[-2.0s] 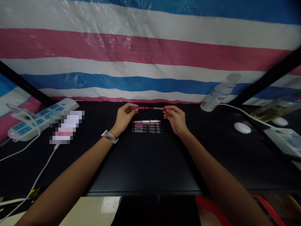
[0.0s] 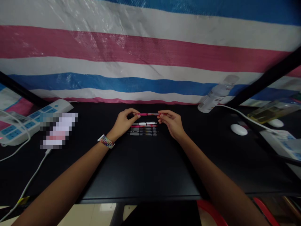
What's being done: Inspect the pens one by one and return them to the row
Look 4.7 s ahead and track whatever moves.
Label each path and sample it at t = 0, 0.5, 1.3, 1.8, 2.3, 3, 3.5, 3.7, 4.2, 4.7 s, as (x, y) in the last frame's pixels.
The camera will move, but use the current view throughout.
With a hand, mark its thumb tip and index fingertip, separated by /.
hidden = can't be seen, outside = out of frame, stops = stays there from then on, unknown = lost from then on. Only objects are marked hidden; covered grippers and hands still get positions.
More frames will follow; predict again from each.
left hand: (141, 115)/(140, 116) (142, 117)/(141, 115) (141, 117)/(141, 116) (141, 117)/(140, 114) (142, 117)/(140, 113) (141, 116)/(139, 112) (141, 116)/(140, 113) (142, 116)/(140, 113) (138, 114)/(138, 111) (138, 113)/(136, 111)
right hand: (159, 115)/(158, 112) (158, 116)/(158, 115) (158, 118)/(157, 115) (165, 112)/(156, 112) (163, 111)/(159, 112) (162, 112)/(161, 108) (162, 113)/(161, 107) (163, 110)/(162, 106) (158, 115)/(159, 107) (158, 113)/(156, 108)

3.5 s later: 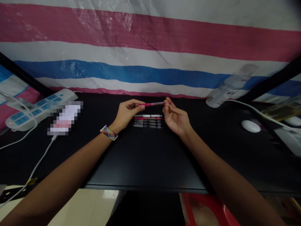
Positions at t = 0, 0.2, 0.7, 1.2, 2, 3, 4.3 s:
pink pen with clear barrel: (153, 104) (153, 105) (151, 103) (150, 103) (149, 112) (149, 116) (149, 116)
left hand: (146, 107)/(145, 104) (146, 107)/(145, 104) (143, 105)/(142, 102) (142, 104)/(141, 102) (139, 108)/(140, 111) (139, 108)/(141, 106) (146, 113)/(148, 116)
right hand: (167, 105)/(167, 99) (168, 102)/(168, 98) (163, 107)/(165, 99) (164, 105)/(162, 99) (161, 113)/(155, 112) (160, 113)/(155, 111) (154, 118)/(148, 119)

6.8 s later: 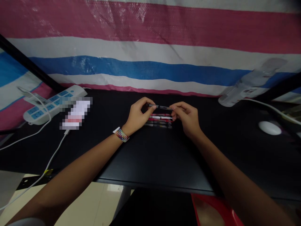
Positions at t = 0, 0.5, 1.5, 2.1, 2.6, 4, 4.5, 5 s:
black gel pen: (161, 107) (161, 107) (161, 108) (160, 105) (161, 105) (161, 101) (162, 100) (162, 103)
left hand: (156, 105)/(155, 107) (154, 105)/(152, 108) (155, 106)/(158, 107) (151, 99)/(150, 109) (153, 102)/(151, 106) (146, 101)/(147, 98) (145, 100)/(146, 98) (150, 101)/(149, 103)
right hand: (171, 106)/(170, 109) (171, 105)/(170, 104) (170, 106)/(168, 107) (172, 104)/(169, 104) (173, 103)/(171, 103) (181, 100)/(179, 101) (184, 102)/(181, 100) (179, 104)/(176, 101)

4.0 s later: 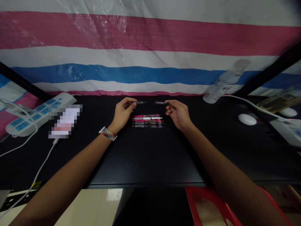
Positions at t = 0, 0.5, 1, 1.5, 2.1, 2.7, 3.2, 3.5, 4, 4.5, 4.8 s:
left hand: (136, 104)/(137, 101) (135, 103)/(136, 101) (140, 104)/(139, 105) (141, 105)/(141, 104) (140, 104)/(142, 100) (142, 106)/(142, 107) (143, 106)/(143, 104) (143, 106)/(143, 104) (143, 106)/(143, 105) (140, 104)/(140, 102) (142, 106)/(142, 104)
right hand: (168, 101)/(166, 101) (171, 102)/(168, 100) (166, 104)/(164, 102) (162, 105)/(159, 104) (161, 105)/(159, 104) (161, 107)/(158, 106) (167, 103)/(160, 100) (166, 102)/(161, 99) (165, 102)/(163, 100) stops

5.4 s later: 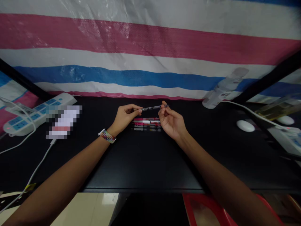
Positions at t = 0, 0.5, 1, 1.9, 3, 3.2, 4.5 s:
black gel pen: (151, 108) (150, 108) (149, 109) (150, 108) (147, 117) stops
left hand: (144, 110)/(143, 109) (144, 111)/(143, 109) (143, 110)/(142, 108) (141, 106)/(139, 115) (139, 114)/(139, 117) (139, 113)/(139, 116) (139, 108)/(141, 108)
right hand: (164, 108)/(166, 101) (163, 107)/(160, 101) (162, 107)/(160, 103) (163, 105)/(161, 103) (157, 116)/(151, 116) (157, 116)/(151, 114) (155, 114)/(149, 111)

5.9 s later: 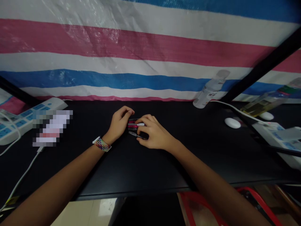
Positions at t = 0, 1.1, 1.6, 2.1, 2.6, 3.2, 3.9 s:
black gel pen: (137, 136) (142, 113) (141, 113) (140, 111) (142, 112) (142, 109) (143, 107)
left hand: (132, 111)/(134, 114) (136, 114)/(138, 112) (132, 109)/(135, 115) (136, 113)/(134, 109) (135, 113)/(131, 108) (135, 112)/(131, 109) (129, 108)/(128, 106)
right hand: (138, 138)/(138, 137) (153, 111)/(151, 110) (150, 112)/(149, 111) (153, 109)/(153, 108) (154, 109)/(154, 108) (155, 109)/(155, 108) (161, 105)/(160, 105)

